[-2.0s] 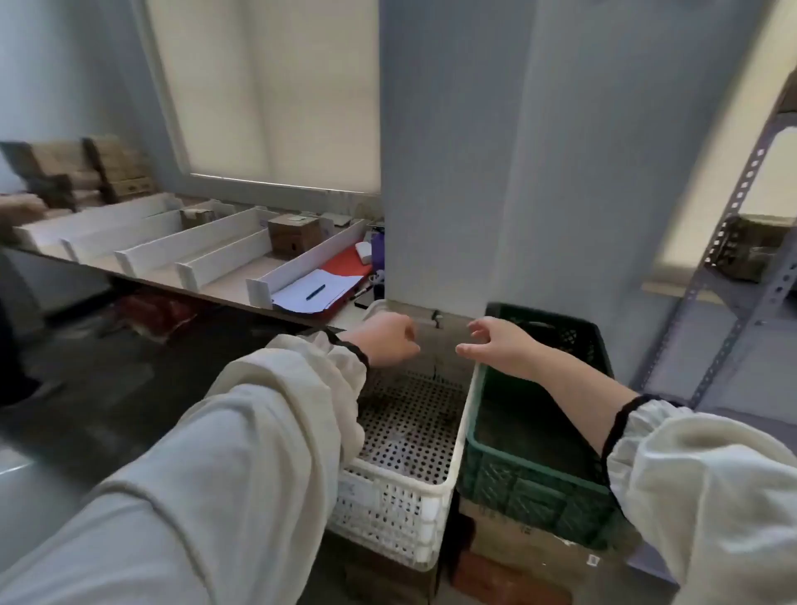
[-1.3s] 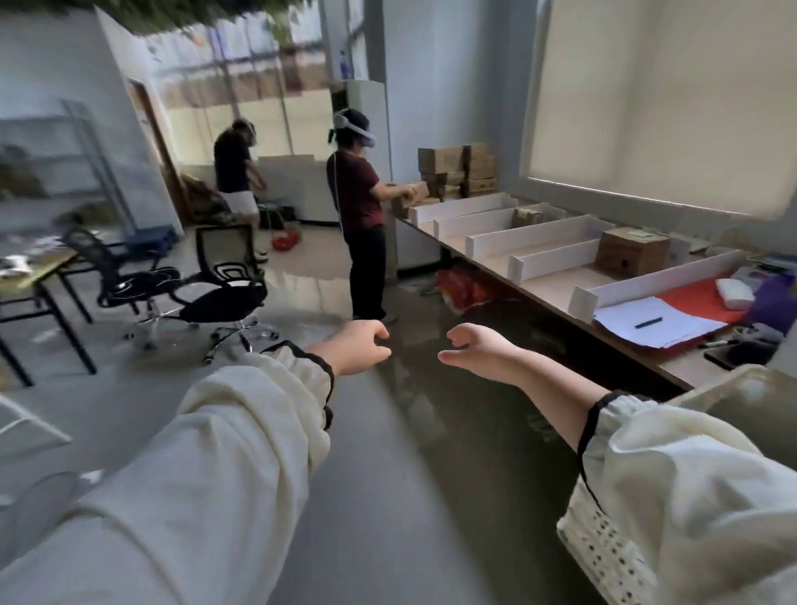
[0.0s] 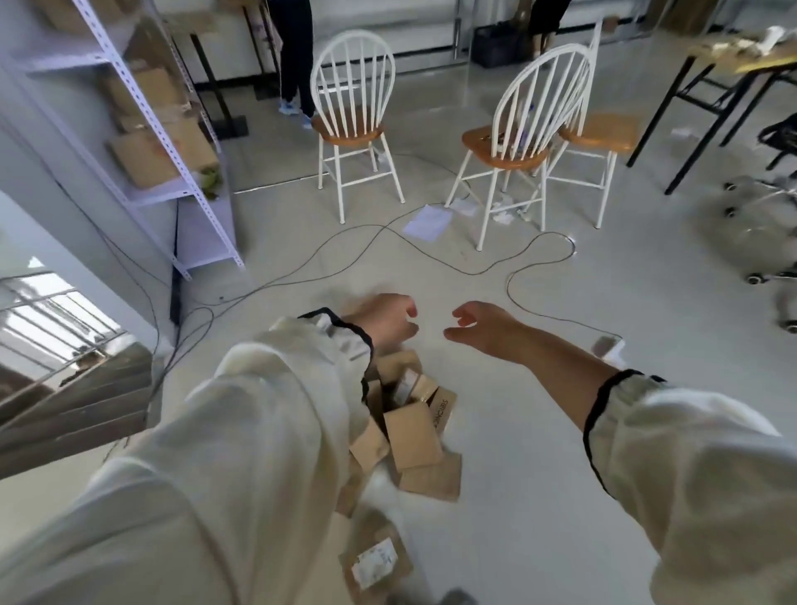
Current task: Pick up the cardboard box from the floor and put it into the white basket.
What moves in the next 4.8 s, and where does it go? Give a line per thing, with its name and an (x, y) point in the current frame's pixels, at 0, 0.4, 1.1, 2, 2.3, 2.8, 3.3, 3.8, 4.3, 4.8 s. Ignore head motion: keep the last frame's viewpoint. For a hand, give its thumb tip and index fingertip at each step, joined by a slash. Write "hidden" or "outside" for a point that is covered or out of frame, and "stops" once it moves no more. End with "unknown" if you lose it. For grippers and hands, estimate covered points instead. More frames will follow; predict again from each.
cardboard box with blue-marked shipping label: (413, 437) (413, 437) (410, 447) (427, 427) (426, 423) (429, 439) (425, 443) (429, 439) (482, 372) (637, 322)
left hand: (411, 322)/(412, 312) (415, 410)/(412, 407) (392, 423)/(383, 410) (410, 405)/(404, 399) (400, 392)/(392, 389) (403, 408)/(405, 416) (409, 430)/(409, 431) (411, 431)/(411, 433) (441, 373)/(444, 377) (539, 303)/(543, 313)
right hand: (443, 330)/(453, 313) (440, 418)/(447, 408) (418, 426)/(426, 417) (451, 401)/(444, 408) (449, 390)/(446, 400) (451, 412)/(445, 422) (442, 432)/(443, 431) (444, 430)/(446, 430) (500, 378)/(503, 381) (638, 336)/(642, 338)

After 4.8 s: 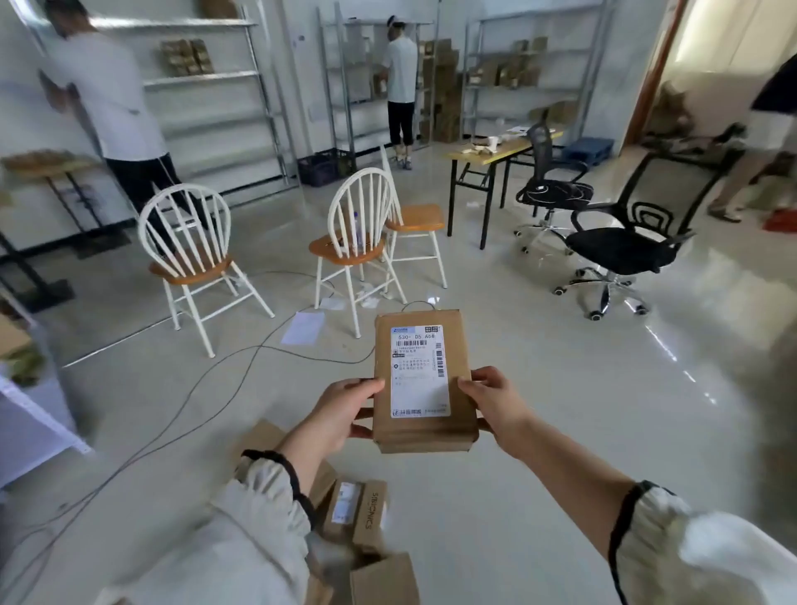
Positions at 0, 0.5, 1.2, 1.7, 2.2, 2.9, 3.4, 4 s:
cardboard box with blue-marked shipping label: (423, 380) (669, 431) hidden hidden hidden hidden hidden hidden
left hand: (382, 382)/(389, 389) (612, 407)/(614, 417) unknown
right hand: (458, 380)/(462, 380) (743, 461)/(753, 472) unknown

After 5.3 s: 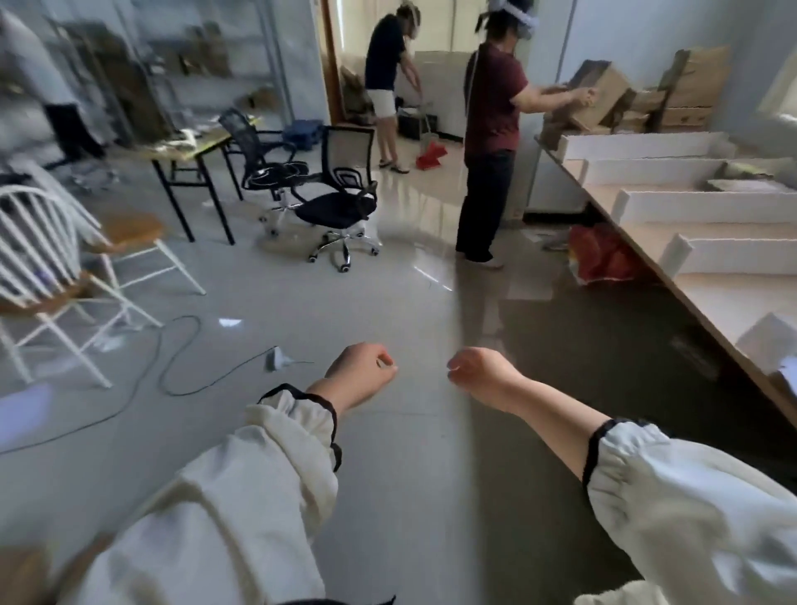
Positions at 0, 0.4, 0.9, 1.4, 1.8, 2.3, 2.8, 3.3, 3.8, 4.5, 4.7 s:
cardboard box with red print and yellow-marked label: hidden (195, 598) (195, 598) (195, 598) (211, 598) (209, 581) (202, 582) (221, 590) (224, 588) (248, 580) (247, 581)
left hand: (395, 365)/(390, 364) (94, 473)/(94, 477) (25, 588)/(35, 598) outside outside (179, 602)/outside (164, 604)/outside outside (206, 603)/(195, 598) (250, 597)/(233, 593) (250, 599)/(238, 594)
right hand: (452, 372)/(448, 373) (177, 440)/(179, 439) (97, 527)/(108, 531) (216, 554)/(220, 556) (221, 573)/(232, 566) (227, 545)/(240, 543) (226, 551)/(225, 545) (254, 561)/(262, 561) (252, 560)/(268, 567) (252, 556)/(257, 552) (252, 556)/(257, 554)

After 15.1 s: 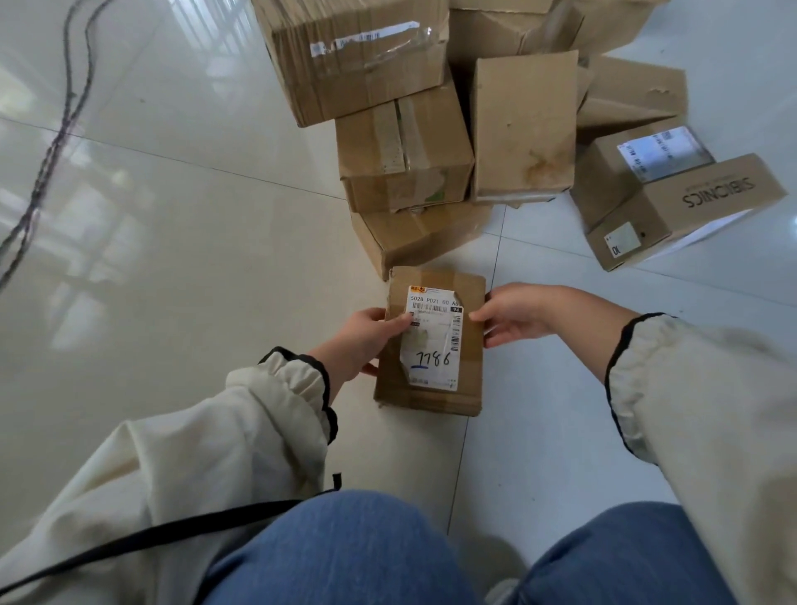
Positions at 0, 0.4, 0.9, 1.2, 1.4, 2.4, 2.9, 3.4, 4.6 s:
cardboard box with handwritten 7786 on label: (431, 341) (433, 341) (514, 208) hidden hidden hidden hidden hidden hidden
left hand: (415, 314)/(400, 318) (415, 310)/(409, 317) outside unknown
right hand: (469, 320)/(462, 321) (471, 324)/(457, 325) outside/(732, 17) unknown

